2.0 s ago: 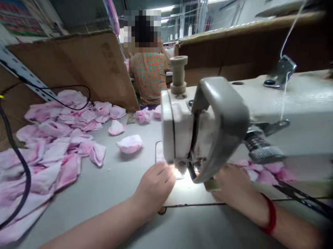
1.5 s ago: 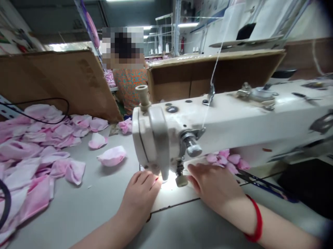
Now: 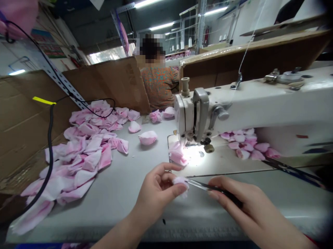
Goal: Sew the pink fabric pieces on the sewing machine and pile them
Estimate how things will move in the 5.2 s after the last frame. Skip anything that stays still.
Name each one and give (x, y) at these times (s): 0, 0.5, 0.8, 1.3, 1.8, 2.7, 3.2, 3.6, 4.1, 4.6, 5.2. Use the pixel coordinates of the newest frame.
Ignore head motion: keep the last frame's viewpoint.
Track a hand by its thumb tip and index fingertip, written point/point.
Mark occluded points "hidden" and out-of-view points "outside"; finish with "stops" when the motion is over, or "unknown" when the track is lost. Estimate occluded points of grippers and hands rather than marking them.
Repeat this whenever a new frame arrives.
metal tweezers: (214, 190) (220, 170) (210, 147) hidden hidden hidden hidden hidden hidden hidden (194, 159)
pink fabric petal piece: (178, 154) (178, 152) (180, 154) (184, 160) (185, 160) (184, 161) (177, 149) (185, 155) (180, 152) (177, 150) (180, 154)
small pink fabric bud: (181, 184) (196, 163) (193, 155) hidden hidden hidden hidden hidden hidden hidden hidden
left hand: (186, 185)/(180, 172) (180, 168)/(184, 161) (181, 158)/(185, 156) (181, 154)/(180, 158) (183, 155)/(186, 159) (184, 155)/(184, 159) (183, 156)/(186, 156) (183, 155)/(188, 156) (184, 155)/(187, 157) (185, 159)/(187, 155) (176, 149)/(180, 151)
right hand: (216, 195)/(208, 193) (219, 169)/(217, 169) (211, 148)/(215, 154) (207, 152)/(213, 158) (203, 154)/(211, 163) (208, 154)/(209, 158) (208, 152)/(209, 157) (208, 153)/(208, 158) (206, 152)/(208, 156) (206, 152)/(211, 157) (199, 157)/(200, 161)

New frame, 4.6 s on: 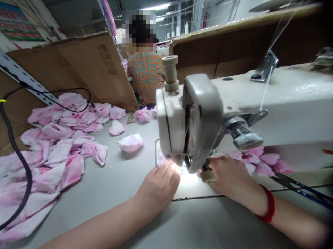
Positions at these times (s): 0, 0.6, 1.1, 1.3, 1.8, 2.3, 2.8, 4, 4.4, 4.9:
metal tweezers: hidden (187, 177) hidden hidden hidden hidden (188, 208) (188, 190) (181, 186) (182, 204)
pink fabric petal piece: (165, 162) (169, 168) (173, 169) (174, 173) (168, 164) (170, 175) (178, 176) (172, 168) (170, 169) (174, 171)
left hand: (174, 179)/(178, 171) (162, 166)/(168, 167) (171, 174)/(176, 173) (172, 177)/(180, 176) (173, 174)/(178, 171) (165, 175)/(175, 174) (172, 178)/(180, 177) (167, 169)/(167, 173) (161, 163)/(164, 168) (170, 184)/(174, 184)
right hand: (201, 167)/(207, 173) (192, 176)/(194, 180) (204, 172)/(206, 178) (202, 166)/(209, 173) (202, 165)/(206, 172) (205, 166)/(208, 170) (187, 198)/(175, 188) (193, 184)/(178, 176) (187, 183)/(174, 171) (185, 193)/(180, 194)

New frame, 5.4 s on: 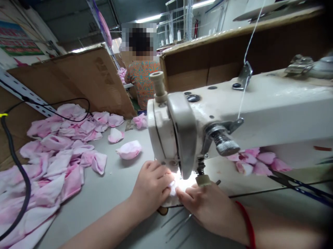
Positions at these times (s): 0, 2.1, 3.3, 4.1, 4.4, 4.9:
metal tweezers: (188, 215) (193, 173) hidden hidden hidden hidden
pink fabric petal piece: (174, 185) (169, 174) (171, 176) (167, 167) (163, 164) (162, 165)
left hand: (169, 182)/(176, 180) (165, 180)/(166, 180) (169, 184)/(177, 183) (169, 185)/(179, 182) (171, 181)/(178, 180) (171, 183)/(179, 177)
right hand: (192, 204)/(179, 198) (200, 171)/(205, 176) (201, 173)/(208, 179) (202, 175)/(206, 180) (203, 172)/(209, 179) (203, 177)/(205, 181)

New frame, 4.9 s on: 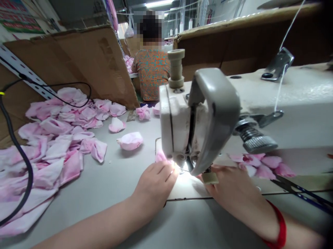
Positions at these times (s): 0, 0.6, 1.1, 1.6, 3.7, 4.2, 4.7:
pink fabric petal piece: (163, 158) (163, 156) (162, 158) (161, 157) (147, 137) hidden hidden
sewn pink and white fabric flower: (130, 141) (130, 141) (130, 141) (130, 141) (142, 125) hidden hidden
left hand: (171, 177)/(179, 172) (170, 174)/(178, 174) (173, 176)/(176, 177) (173, 174)/(173, 176) (153, 147)/(143, 125) (157, 107)/(153, 101) (116, 124)/(114, 118)
right hand: (204, 173)/(205, 178) (205, 168)/(210, 176) (200, 168)/(210, 176) (207, 163)/(213, 169) unknown

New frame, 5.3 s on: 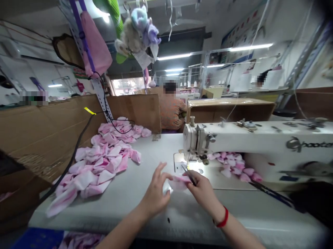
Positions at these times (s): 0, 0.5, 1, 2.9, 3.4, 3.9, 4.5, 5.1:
metal tweezers: (191, 177) (191, 184) (187, 215) hidden hidden (189, 210) (191, 208) (193, 203)
pink fabric petal piece: (176, 183) (181, 190) (175, 190) hidden hidden (186, 190) (184, 190) (181, 189)
pale pink fabric petal piece: hidden hidden hidden hidden (90, 183) (144, 178) (163, 180) (168, 173)
pile of pink fabric pieces: (103, 159) (103, 159) (103, 159) (114, 155) (114, 150) stops
left hand: (165, 188)/(172, 179) (170, 191)/(173, 187) (167, 196)/(173, 185) (119, 179)/(109, 164) (84, 189)/(90, 178) (144, 171)/(142, 172) (157, 187)/(170, 181) (170, 177)/(178, 177)
right hand: (187, 183)/(182, 177) (195, 188)/(191, 181) (189, 212)/(178, 199) unknown

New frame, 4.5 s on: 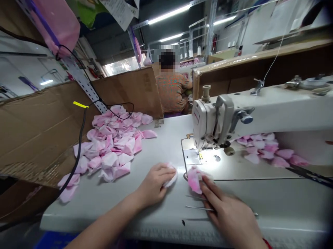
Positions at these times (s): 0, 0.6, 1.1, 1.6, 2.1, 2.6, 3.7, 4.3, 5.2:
metal tweezers: (209, 205) (211, 201) (210, 187) (216, 183) (216, 183) (216, 184) (221, 159) (236, 167) (276, 186)
pink fabric petal piece: (196, 180) (195, 177) (194, 151) (194, 150) (194, 149) (193, 150) (191, 150) (191, 145) (199, 153)
pale pink fabric petal piece: (170, 176) (175, 172) (190, 168) (201, 165) (203, 166) (204, 167) (201, 165) hidden hidden
left hand: (164, 185)/(179, 176) (179, 176)/(190, 175) unknown
right hand: (213, 202)/(198, 184) (211, 196)/(197, 180) (214, 187)/(203, 180) (209, 180)/(208, 177) (210, 178)/(209, 177) (211, 178)/(208, 178) (221, 156)/(223, 157) (228, 157)/(227, 156) (278, 185)/(266, 187)

